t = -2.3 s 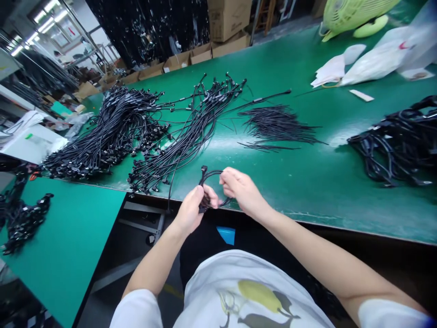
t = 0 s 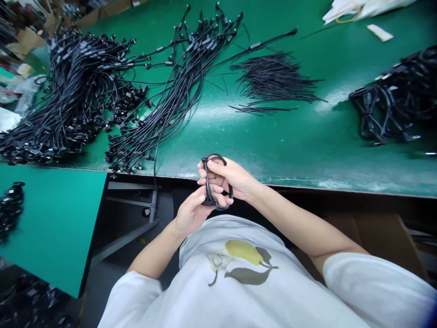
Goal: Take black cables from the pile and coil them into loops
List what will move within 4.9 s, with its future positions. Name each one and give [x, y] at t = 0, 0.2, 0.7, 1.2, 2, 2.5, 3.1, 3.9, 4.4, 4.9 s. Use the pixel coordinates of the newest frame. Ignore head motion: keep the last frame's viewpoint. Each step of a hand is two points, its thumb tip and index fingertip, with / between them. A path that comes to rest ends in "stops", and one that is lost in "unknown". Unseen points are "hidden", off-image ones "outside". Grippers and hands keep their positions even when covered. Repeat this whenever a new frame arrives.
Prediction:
black cable: [216, 182] [216, 181] [216, 177] [220, 184] [223, 185] [196, 165] [214, 169] [228, 156] [222, 188] [229, 179]
left hand: [209, 194]/[218, 191] [212, 192]/[216, 192] [210, 181]/[214, 184] [228, 201]/[235, 195] [229, 190]/[231, 182] [195, 158]/[203, 170] [221, 179]/[222, 190] [218, 183]/[219, 190] [225, 193]/[224, 199] [232, 183]/[229, 193]
right hand: [207, 163]/[201, 166] [209, 160]/[203, 164] [225, 160]/[207, 155] [208, 165]/[206, 168] [208, 140]/[213, 153] [207, 192]/[203, 158] [219, 170]/[212, 153] [226, 184]/[216, 172] [228, 188]/[235, 188] [233, 177]/[242, 179]

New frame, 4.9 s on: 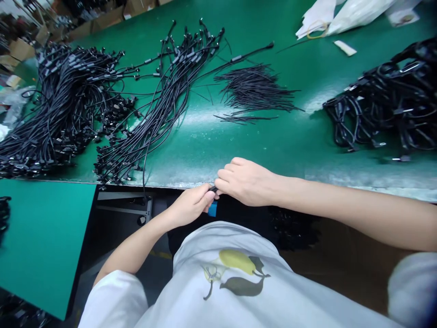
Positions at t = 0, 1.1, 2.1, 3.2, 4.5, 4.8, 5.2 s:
black cable: [214, 190] [193, 163] [215, 171] [199, 167] [195, 167] [213, 171] [223, 166]
black twist tie: hidden [259, 113] hidden hidden [195, 174] [205, 173] [220, 172]
left hand: [216, 193]/[215, 203] [195, 168]/[198, 178] [211, 180]/[219, 179] [202, 180]/[211, 179] [200, 177]/[201, 171] [211, 184]/[217, 195] [214, 177]/[225, 183]
right hand: [217, 188]/[227, 189] [262, 111]/[262, 114] [213, 192]/[210, 188] [205, 175]/[202, 176] [205, 174]/[206, 146] [203, 164]/[202, 153] [220, 149]/[219, 144]

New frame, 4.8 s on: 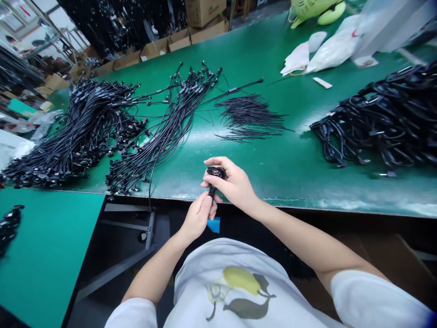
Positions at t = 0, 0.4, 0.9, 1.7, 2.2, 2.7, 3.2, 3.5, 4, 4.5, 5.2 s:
black cable: [214, 182] [223, 178] [229, 171] [237, 177] [234, 177] hidden hidden hidden hidden hidden hidden
black cable: hidden hidden hidden hidden hidden hidden hidden [135, 122] [129, 100] [121, 95] [147, 149]
black twist tie: [207, 184] [221, 183] [226, 179] hidden hidden hidden hidden hidden hidden hidden hidden
left hand: [212, 194]/[218, 205] [215, 188]/[226, 195] [223, 184]/[219, 190] [237, 192]/[237, 187] [241, 198]/[239, 189] [145, 159]/[151, 152] [130, 145]/[132, 146] [122, 131]/[125, 135] [120, 135]/[124, 139] [116, 148]/[118, 150] [110, 180]/[112, 171]
right hand: [205, 175]/[204, 166] [220, 163]/[219, 158] [226, 158]/[230, 149] [229, 159]/[234, 144] [224, 171]/[234, 143] unknown

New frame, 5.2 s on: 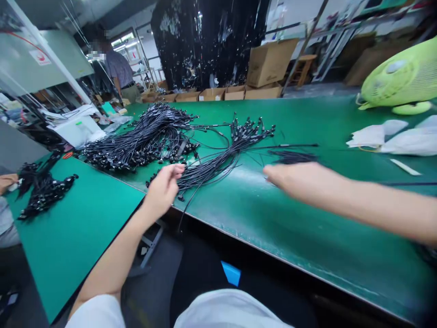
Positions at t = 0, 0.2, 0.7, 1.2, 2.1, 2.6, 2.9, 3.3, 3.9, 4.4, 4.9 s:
black cable: [222, 170] [238, 203] [251, 194] [248, 214] [261, 213] [266, 240] [264, 248] [274, 243] [269, 233] [272, 242] [272, 248]
left hand: [181, 183]/[184, 177] [236, 213]/[244, 208] [205, 213]/[212, 218] [241, 213]/[245, 208] [241, 202]/[251, 219] [263, 234]/[259, 242] [271, 258]/[273, 249] [260, 249]/[275, 242] [282, 251]/[269, 243] [284, 258]/[273, 248] [275, 230]/[282, 252]

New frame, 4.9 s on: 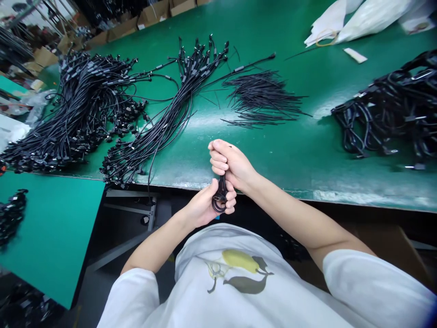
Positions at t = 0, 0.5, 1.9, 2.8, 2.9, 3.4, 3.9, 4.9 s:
black cable: [220, 192] [197, 166] [191, 160] [212, 168] [211, 167] [210, 192] [215, 194] [222, 161]
left hand: [221, 174]/[230, 191] [193, 158]/[204, 161] [199, 163]/[200, 169] [213, 175]/[210, 180] [215, 176]/[212, 180] [211, 181]/[214, 195] [218, 191]/[216, 200] [213, 172]/[217, 179]
right hand: [210, 140]/[210, 148] [205, 183]/[195, 163] [202, 179]/[198, 175] [221, 151]/[212, 148] [222, 151]/[215, 154] [217, 187]/[222, 183] [220, 191]/[224, 189] [225, 160]/[223, 139]

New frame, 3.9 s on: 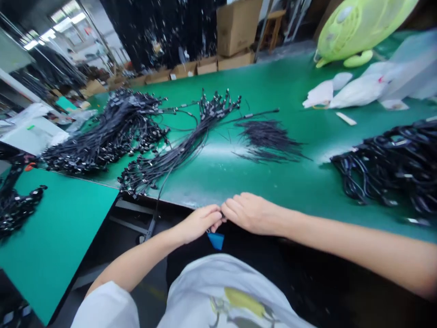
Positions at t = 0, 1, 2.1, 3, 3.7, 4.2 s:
black cable: [222, 217] [231, 187] [218, 201] [214, 242] [204, 246] [179, 218]
left hand: [226, 213]/[222, 223] [223, 196]/[225, 203] [210, 194]/[222, 204] [212, 235]/[216, 206] [194, 249]/[200, 249] [167, 216]/[179, 219]
right hand: [227, 214]/[230, 214] [234, 186]/[233, 168] [222, 205]/[213, 199] [209, 226]/[212, 232] [239, 270]/[242, 279] [244, 224]/[239, 224]

